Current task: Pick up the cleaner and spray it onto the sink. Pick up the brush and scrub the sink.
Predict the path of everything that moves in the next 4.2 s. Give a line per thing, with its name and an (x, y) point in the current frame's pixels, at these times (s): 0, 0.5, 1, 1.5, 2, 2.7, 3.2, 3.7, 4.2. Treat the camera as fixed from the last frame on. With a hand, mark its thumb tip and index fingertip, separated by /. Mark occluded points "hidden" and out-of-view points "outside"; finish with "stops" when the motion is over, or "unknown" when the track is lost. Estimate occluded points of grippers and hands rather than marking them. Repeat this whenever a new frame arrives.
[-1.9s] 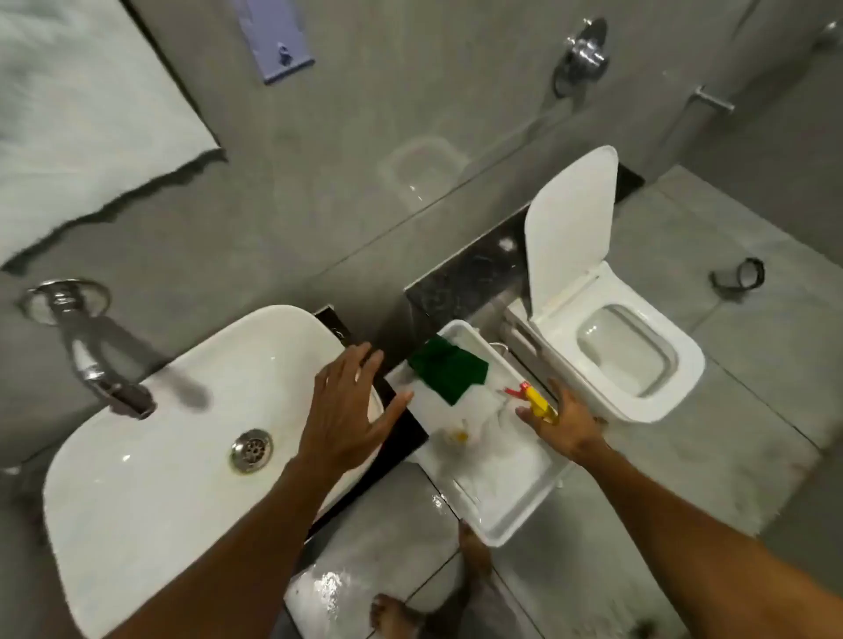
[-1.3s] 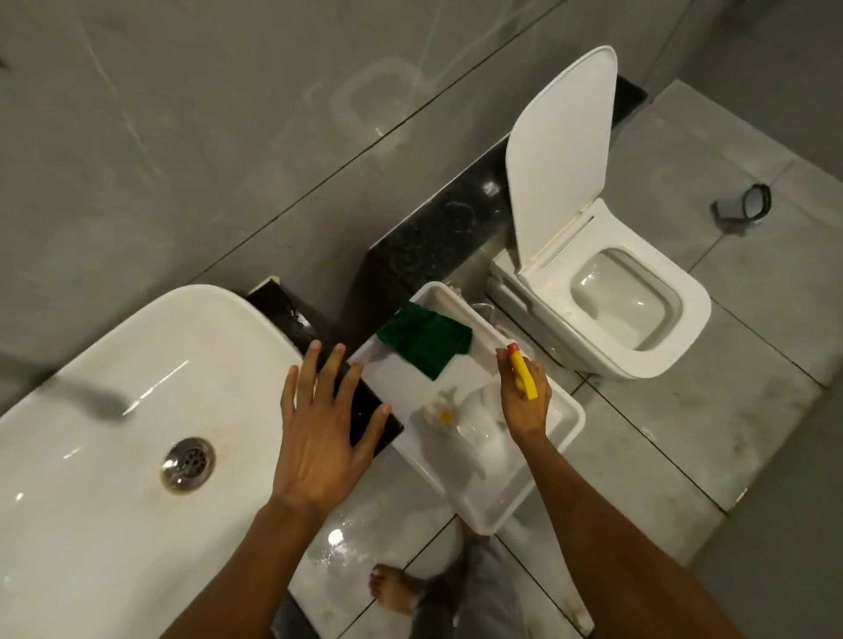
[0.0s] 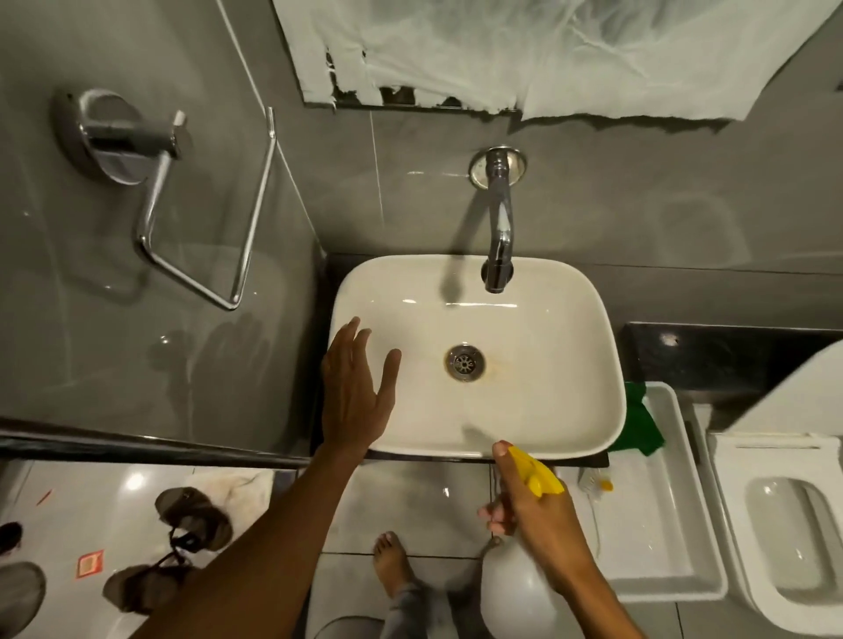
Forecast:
white spray bottle with yellow and red trigger: (523, 553) (523, 559) (572, 564) (485, 567) (544, 540) (637, 559) (697, 517) (690, 526) (688, 524)
left hand: (394, 353)/(368, 332) (397, 352)/(371, 337) (400, 357)/(375, 340) (394, 352)/(370, 339) (396, 351)/(373, 340) (613, 424)/(577, 375) (663, 448)/(635, 376) stops
right hand: (506, 444)/(488, 473) (538, 445)/(516, 484) (590, 465)/(560, 488) (488, 451)/(468, 464) (579, 437)/(546, 452) (666, 487)/(662, 479) (718, 480)/(714, 474) (689, 517)/(711, 540) (598, 515)/(601, 518)

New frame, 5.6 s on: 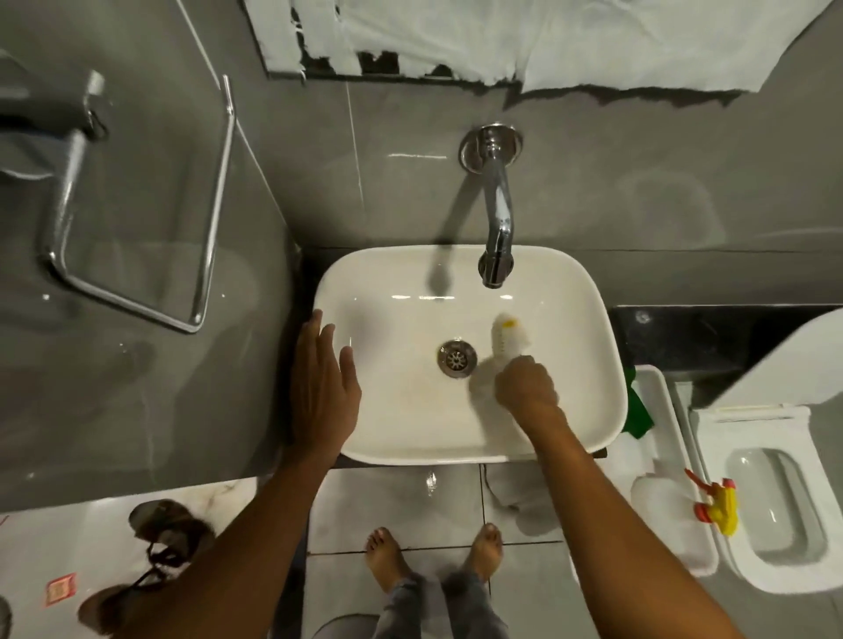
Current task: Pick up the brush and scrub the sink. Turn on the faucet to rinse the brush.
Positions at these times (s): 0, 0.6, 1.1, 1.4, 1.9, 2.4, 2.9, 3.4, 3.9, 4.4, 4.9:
white bristle brush with yellow tip: (511, 343) (374, 367) (437, 413) (448, 421) (512, 387) (501, 358) (496, 357) (478, 350) (499, 370) (472, 374) (498, 352)
left hand: (344, 349)/(330, 330) (341, 347)/(330, 329) (345, 345)/(331, 329) (344, 344)/(331, 327) (459, 302)/(438, 335) (518, 263)/(484, 293) (510, 274)/(485, 288) (519, 274)/(495, 251) stops
right hand: (510, 375)/(521, 377) (387, 393)/(396, 397) (472, 427)/(473, 414) (492, 440)/(493, 438) (532, 415)/(535, 415) (519, 385)/(513, 401) (521, 389)/(517, 390) (499, 377)/(496, 382) (509, 402)/(507, 410) (489, 409)/(482, 406) (509, 381)/(490, 386)

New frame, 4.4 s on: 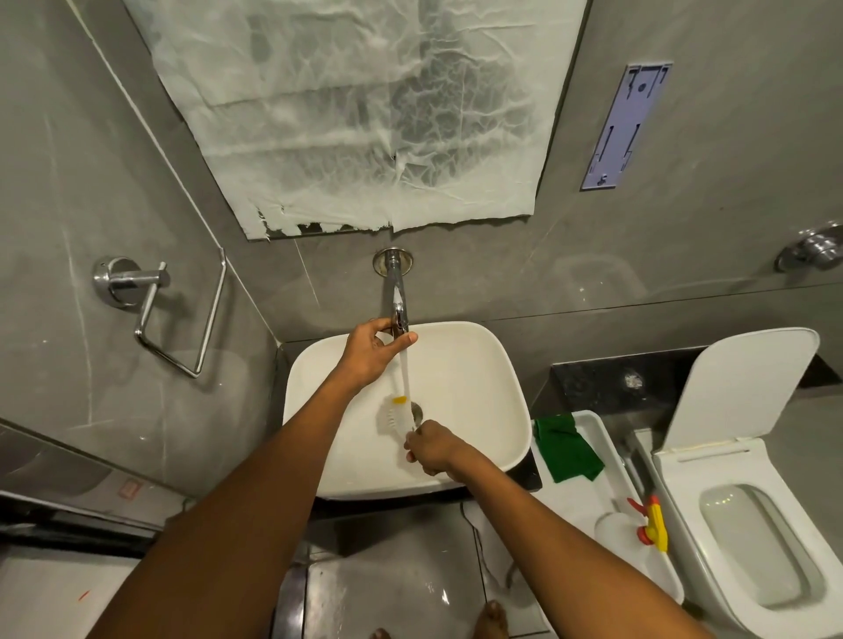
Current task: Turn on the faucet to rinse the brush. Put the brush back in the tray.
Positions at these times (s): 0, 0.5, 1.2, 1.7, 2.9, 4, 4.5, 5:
white bristle brush with yellow tip: (403, 416) (415, 394) (416, 403) (413, 401) (430, 388) (568, 455) (537, 471) (540, 473)
left hand: (411, 333)/(402, 327) (412, 332)/(403, 326) (410, 332)/(408, 331) (412, 331)/(404, 332) (413, 325)/(393, 337) (544, 419)/(523, 381) stops
right hand: (416, 441)/(416, 444) (425, 415)/(412, 421) (430, 419)/(432, 431) (429, 421)/(420, 434) (438, 408)/(442, 413) (572, 482)/(571, 483) (552, 487)/(547, 489) (552, 492)/(555, 492)

